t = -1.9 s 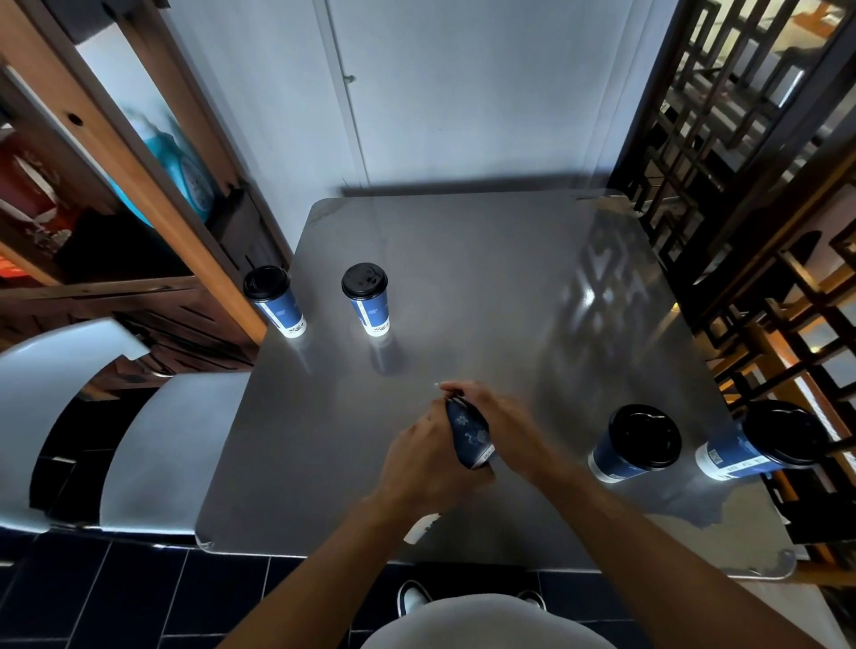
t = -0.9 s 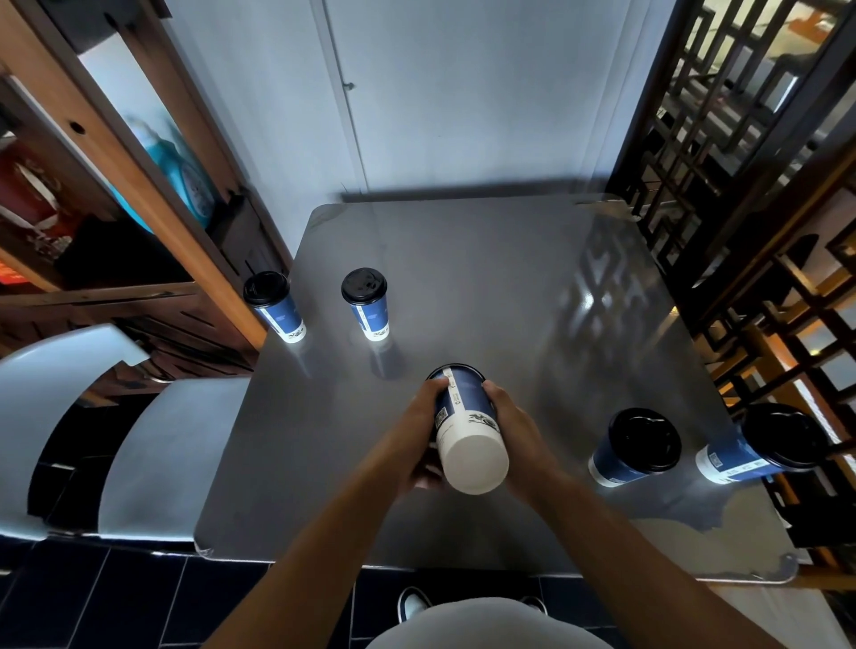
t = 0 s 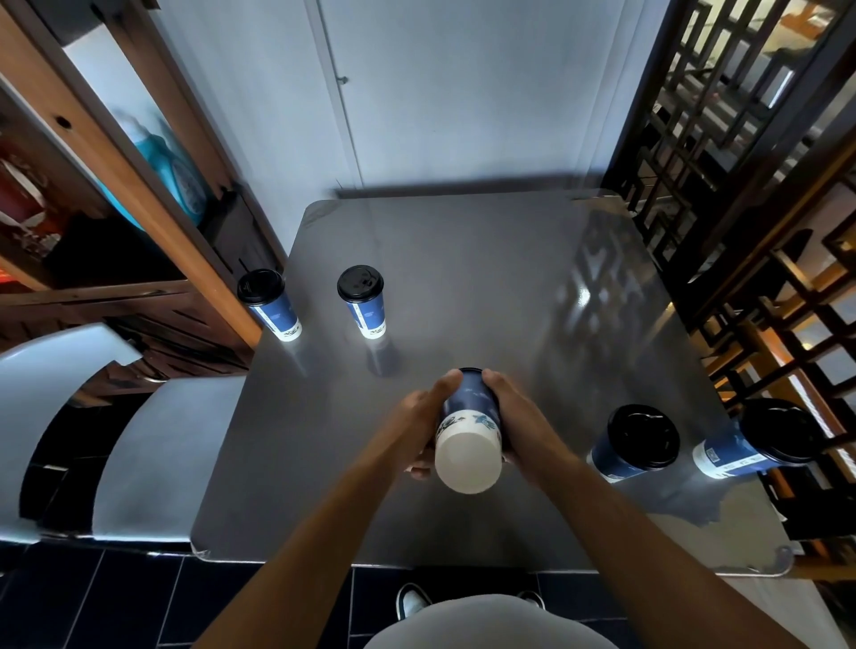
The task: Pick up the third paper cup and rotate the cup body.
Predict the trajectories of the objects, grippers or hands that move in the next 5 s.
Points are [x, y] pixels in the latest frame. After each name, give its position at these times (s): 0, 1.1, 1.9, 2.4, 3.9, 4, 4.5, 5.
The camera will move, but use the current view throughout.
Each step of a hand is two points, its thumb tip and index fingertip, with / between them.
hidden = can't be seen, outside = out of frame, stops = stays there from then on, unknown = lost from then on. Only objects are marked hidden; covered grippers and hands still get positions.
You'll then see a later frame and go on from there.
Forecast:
blue paper cup with black lid: [469, 426] [461, 403] [455, 410] [455, 403] [452, 402] [451, 402] [458, 369] [474, 290]
left hand: [468, 372]/[467, 409] [439, 378]/[468, 412] [431, 382]/[463, 405] [435, 380]/[465, 401] [424, 407]/[429, 391] [436, 422]/[432, 393] [448, 408]/[447, 370] [467, 325]/[460, 299]
right hand: [488, 368]/[465, 388] [487, 367]/[469, 381] [478, 368]/[465, 373] [482, 362]/[463, 366] [459, 417]/[460, 400] [458, 432]/[463, 396] [456, 411]/[465, 374] [473, 320]/[487, 299]

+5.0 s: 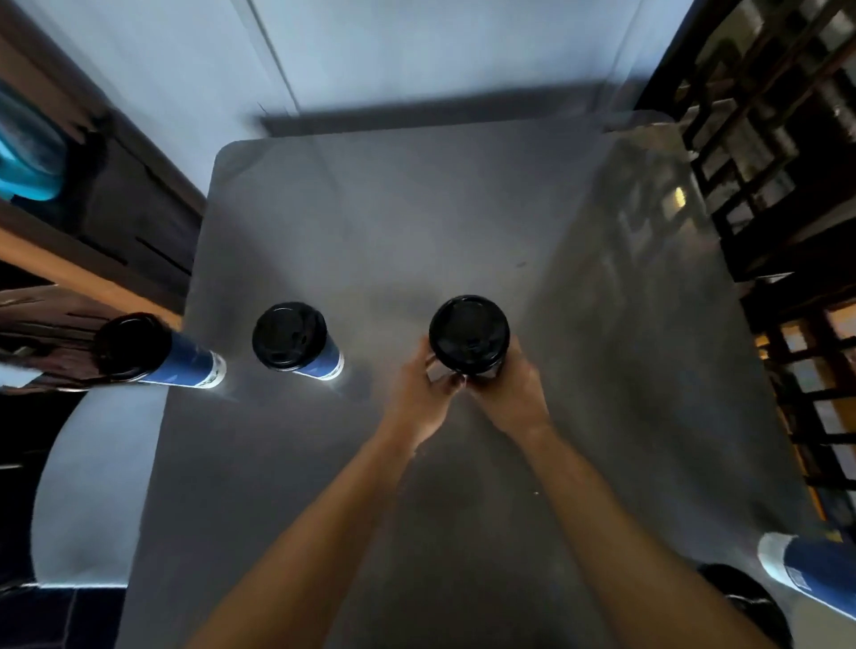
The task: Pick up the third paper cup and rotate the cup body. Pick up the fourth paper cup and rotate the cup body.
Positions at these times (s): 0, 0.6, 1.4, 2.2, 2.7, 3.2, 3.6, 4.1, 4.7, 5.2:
blue paper cup with black lid: [468, 341] [464, 319] [468, 331] stops
blue paper cup with black lid: [746, 602] [746, 602] [746, 602] [705, 615] outside outside outside outside [698, 643] [717, 641]
left hand: [458, 380]/[446, 337] [456, 357]/[446, 317] [514, 566]/[526, 524] [677, 644]/[722, 581] outside/[732, 595] outside/[681, 556] outside/[686, 622] outside/[691, 626] [734, 612]/[707, 589] [743, 613]/[675, 575]
right hand: [467, 377]/[486, 337] [465, 352]/[479, 320] [545, 624]/[553, 591] outside/[727, 599] outside/[726, 594] [774, 572]/[719, 598] [714, 579]/[700, 590] [731, 584]/[692, 589] [766, 589]/[728, 553] [757, 586]/[706, 560]

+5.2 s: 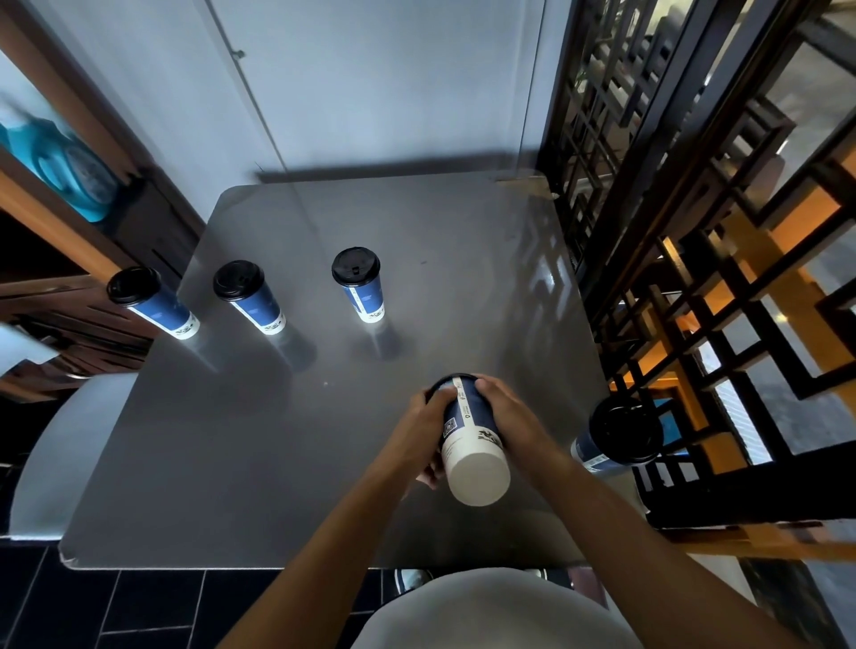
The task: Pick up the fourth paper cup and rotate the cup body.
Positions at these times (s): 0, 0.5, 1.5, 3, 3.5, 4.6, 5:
blue paper cup with black lid: [469, 436] [470, 423] [467, 425] [471, 419] [469, 407] stops
left hand: [455, 383]/[452, 402] [447, 381]/[464, 421] [441, 377]/[467, 423] [449, 373]/[467, 409] [441, 386]/[471, 420] [445, 371]/[455, 399] [438, 375]/[470, 407]
right hand: [478, 383]/[465, 385] [487, 375]/[456, 398] [483, 373]/[464, 393] [487, 368]/[466, 385] [488, 365]/[464, 386] stops

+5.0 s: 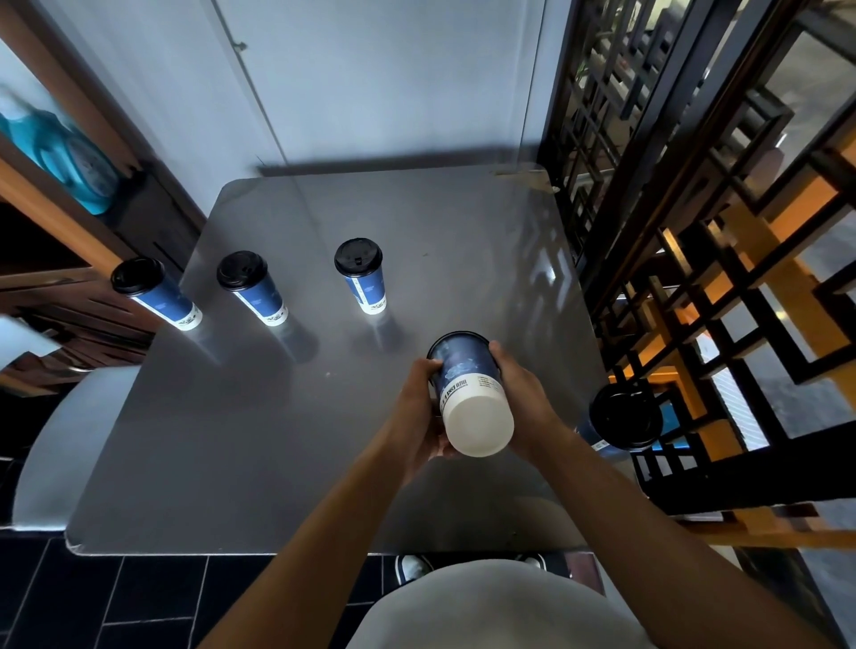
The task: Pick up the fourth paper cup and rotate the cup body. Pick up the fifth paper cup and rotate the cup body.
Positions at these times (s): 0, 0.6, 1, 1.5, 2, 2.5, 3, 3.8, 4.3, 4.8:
blue paper cup with black lid: [471, 391] [461, 374] [462, 386] [459, 376] [458, 386] [451, 374] [460, 318] [466, 270] stops
left hand: [441, 360]/[472, 392] [432, 348]/[468, 371] [433, 348]/[450, 391] [437, 348]/[466, 365] [454, 351]/[453, 365] [436, 395]/[431, 369] [446, 356]/[442, 328] [457, 300]/[450, 276] [448, 321]/[428, 303] [520, 406]/[525, 388]
right hand: [488, 346]/[462, 365] [486, 341]/[462, 359] [485, 341]/[463, 360] [484, 332]/[461, 348] [482, 333]/[470, 345] [453, 409]/[461, 376] [460, 353]/[468, 329] [471, 296]/[478, 280] [485, 306]/[511, 285] [530, 407]/[524, 399]

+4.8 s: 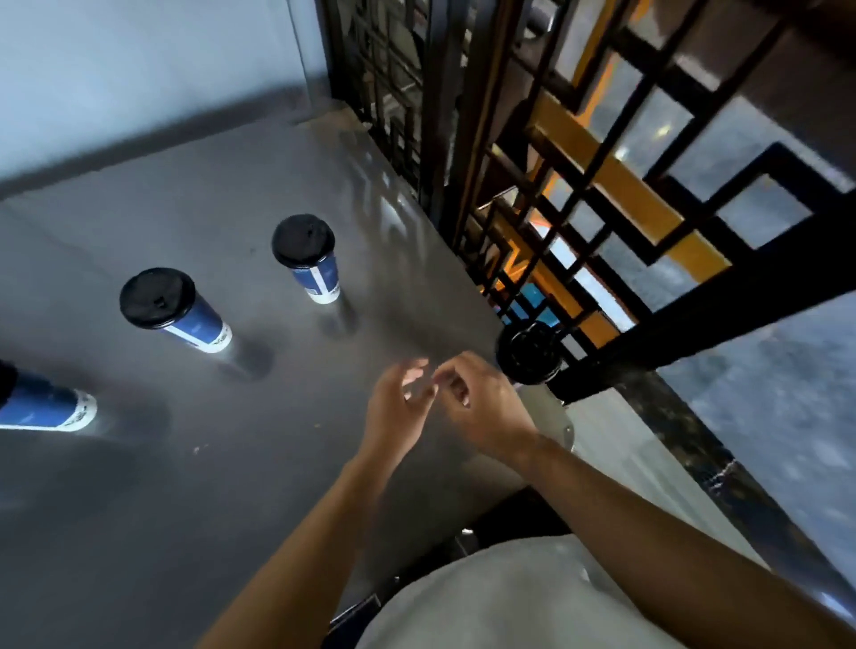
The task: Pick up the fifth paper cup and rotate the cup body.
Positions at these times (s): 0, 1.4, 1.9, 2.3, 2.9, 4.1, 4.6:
blue paper cup with black lid: [527, 355] [497, 398] [494, 401] [488, 415] [501, 425] [482, 412] [485, 418]
left hand: [431, 387]/[427, 365] [468, 350]/[468, 347] [494, 356]/[470, 358] [506, 390]/[499, 393] [498, 396]/[477, 420] [497, 429]/[445, 387] [519, 418]/[473, 399]
right hand: [443, 390]/[434, 384] [491, 349]/[477, 354] [487, 351]/[478, 354] [506, 292]/[497, 349] [469, 342]/[461, 367] [458, 343]/[439, 363] [463, 322]/[438, 349]

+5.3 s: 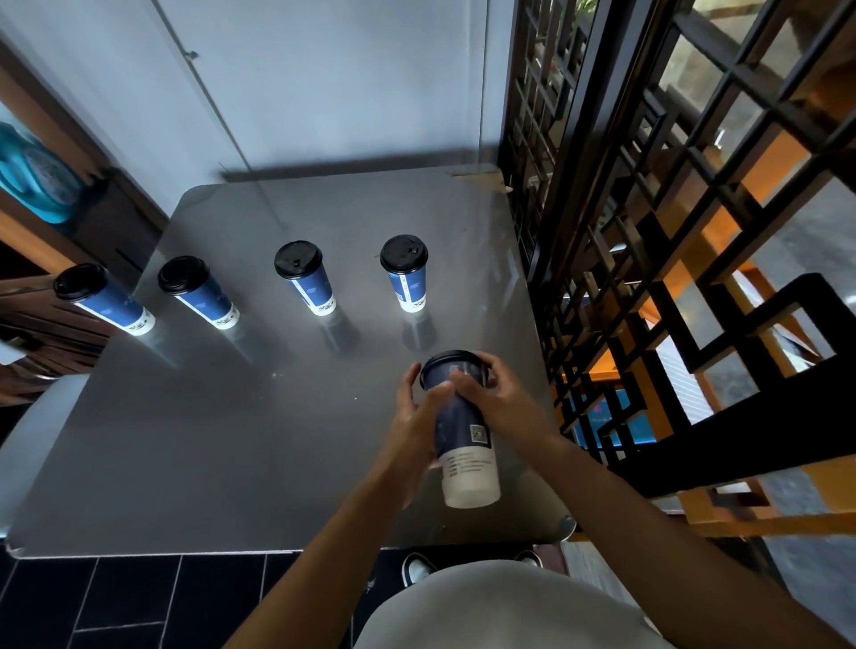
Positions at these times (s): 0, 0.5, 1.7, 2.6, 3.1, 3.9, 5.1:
blue paper cup with black lid: [463, 427] [451, 425] [461, 404] [453, 407] [453, 390] [454, 381] [444, 379]
left hand: [458, 385]/[430, 365] [434, 381]/[463, 393] [428, 355]/[405, 351] [439, 363]/[449, 381] [425, 359]/[443, 371] [424, 340]/[446, 363] [419, 356]/[446, 367]
right hand: [455, 370]/[460, 353] [465, 373]/[458, 360] [474, 361]/[455, 377] [471, 351]/[456, 358] [474, 349]/[458, 362] [472, 342]/[457, 351] [468, 348]/[457, 351]

